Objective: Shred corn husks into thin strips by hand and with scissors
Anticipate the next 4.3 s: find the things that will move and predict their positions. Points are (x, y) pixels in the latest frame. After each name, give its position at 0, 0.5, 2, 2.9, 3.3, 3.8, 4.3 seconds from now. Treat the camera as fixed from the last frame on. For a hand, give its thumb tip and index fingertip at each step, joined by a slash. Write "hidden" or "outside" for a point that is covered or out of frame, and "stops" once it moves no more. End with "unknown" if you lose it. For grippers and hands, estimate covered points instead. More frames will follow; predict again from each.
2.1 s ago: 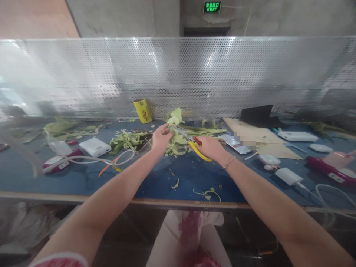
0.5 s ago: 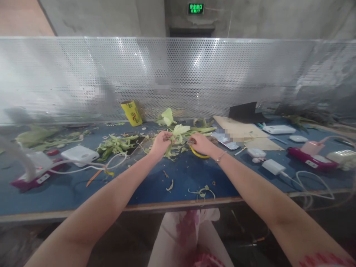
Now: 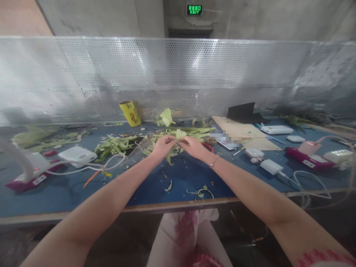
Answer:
left hand: (178, 141)/(176, 141) (178, 144)/(178, 145) (175, 146)/(175, 149) (175, 145)/(176, 148) (176, 148)/(175, 150) (178, 141)/(175, 148) (181, 143)/(178, 145)

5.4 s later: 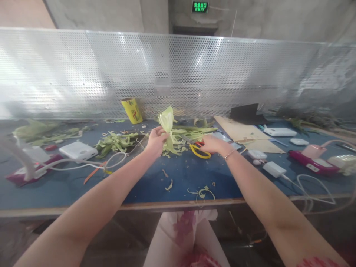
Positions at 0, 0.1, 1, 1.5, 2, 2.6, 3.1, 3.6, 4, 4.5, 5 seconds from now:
scissors with yellow and red handles: (195, 147) (196, 148) (194, 147) (196, 142) (193, 137) (191, 137) (191, 136) (193, 140) (194, 150) stops
pale green corn husk piece: (167, 127) (167, 127) (164, 121) (149, 123) (144, 126) (147, 127) (147, 127) (150, 123) (167, 128) (182, 130) (181, 136)
left hand: (169, 133)/(163, 128) (169, 132)/(162, 126) (165, 132)/(161, 123) (161, 131)/(156, 123) (157, 130)/(150, 127) (163, 131)/(156, 130) (162, 130)/(156, 129) (162, 128)/(159, 126) (174, 133)/(172, 132) (179, 142)/(177, 140) (178, 143)/(178, 139)
right hand: (202, 148)/(204, 149) (201, 151)/(203, 151) (197, 151)/(201, 152) (193, 143)/(200, 144) (188, 143)/(193, 144) (187, 141)/(189, 144) (185, 138)/(191, 145) (192, 144)/(195, 145) (189, 138)/(189, 137) (183, 139)/(186, 130) (186, 134)/(187, 135)

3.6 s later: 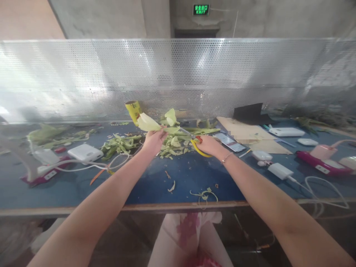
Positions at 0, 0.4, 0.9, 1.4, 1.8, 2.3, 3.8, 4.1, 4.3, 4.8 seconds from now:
scissors with yellow and red handles: (195, 141) (196, 152) stops
pale green corn husk piece: (153, 125) (170, 129) (184, 131) (184, 137) (184, 134) (180, 138) (185, 143) (185, 141) (183, 141) (185, 139)
left hand: (164, 130)/(161, 128) (176, 134)/(175, 134) (181, 143)/(180, 141) (180, 144)/(180, 140) (183, 138)/(182, 142) (172, 132)/(172, 139) (183, 148)/(181, 144) (180, 140)/(180, 140) (180, 138)/(181, 140) (180, 136)/(179, 139)
right hand: (194, 145)/(198, 146) (191, 140)/(192, 138) (185, 140)/(188, 132) (188, 136)/(189, 137) (189, 132)/(192, 136) (187, 140)/(189, 144) (185, 136)/(188, 142) (186, 135)/(187, 135) (185, 139)/(184, 135) (187, 132)/(191, 136)

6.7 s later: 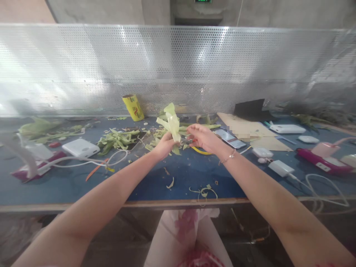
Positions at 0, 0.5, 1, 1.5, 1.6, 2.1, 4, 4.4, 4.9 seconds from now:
pale green corn husk piece: (173, 128) (177, 130) (176, 131) (175, 135) (174, 135) (175, 134) (180, 139) (172, 137) (175, 135)
left hand: (183, 139)/(180, 137) (180, 142)/(180, 140) (183, 136)/(179, 140) (184, 138)/(182, 136) (184, 138)/(181, 136) (184, 138)/(185, 136) (180, 143)/(180, 141) (182, 142)/(177, 140) (175, 129)/(176, 137)
right hand: (188, 129)/(188, 131) (183, 142)/(186, 141) (188, 137)/(187, 130) (180, 148)/(176, 151) (180, 149)/(177, 152) (184, 144)/(185, 147) (181, 145)/(178, 147) (176, 150)/(173, 150) (184, 136)/(181, 139)

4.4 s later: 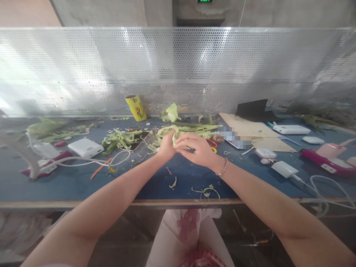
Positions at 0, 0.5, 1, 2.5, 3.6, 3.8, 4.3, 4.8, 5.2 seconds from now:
pale green corn husk piece: (175, 137) (178, 135) (176, 135) (183, 131) (185, 134) (185, 134) (184, 134) (184, 136) (184, 137)
left hand: (185, 142)/(179, 140) (178, 129)/(179, 137) (176, 128)/(177, 131) (181, 130)/(182, 136) (187, 133)/(186, 137) (187, 133)/(187, 137) (185, 132)/(185, 138) (187, 135)/(184, 142) (187, 136)/(183, 144)
right hand: (179, 149)/(176, 150) (187, 136)/(184, 139) (183, 139)/(180, 140) (187, 131)/(187, 135) (190, 133)/(194, 132) (190, 133)/(195, 135) (192, 132)/(186, 127) (189, 133)/(185, 133) (189, 132)/(189, 135)

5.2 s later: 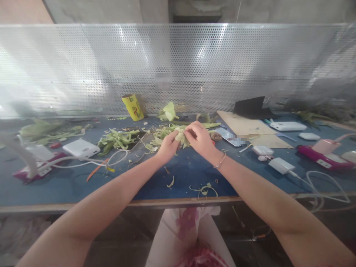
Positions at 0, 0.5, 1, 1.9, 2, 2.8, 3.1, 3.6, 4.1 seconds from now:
pale green corn husk piece: (181, 136) (179, 136) (185, 139) (177, 143) (177, 143) (179, 141) stops
left hand: (183, 135)/(180, 143) (180, 132)/(180, 141) (183, 135)/(182, 146) (180, 136)/(179, 139) (180, 136)/(179, 139) (178, 137)/(180, 140) (178, 136)/(182, 139) (177, 137)/(183, 138) (175, 136)/(181, 137)
right hand: (186, 131)/(186, 134) (185, 135)/(176, 135) (188, 124)/(186, 129) (182, 138)/(174, 133) (182, 139)/(174, 134) (184, 136)/(178, 136) (186, 135)/(184, 136) (185, 136)/(182, 136) (183, 133)/(179, 135)

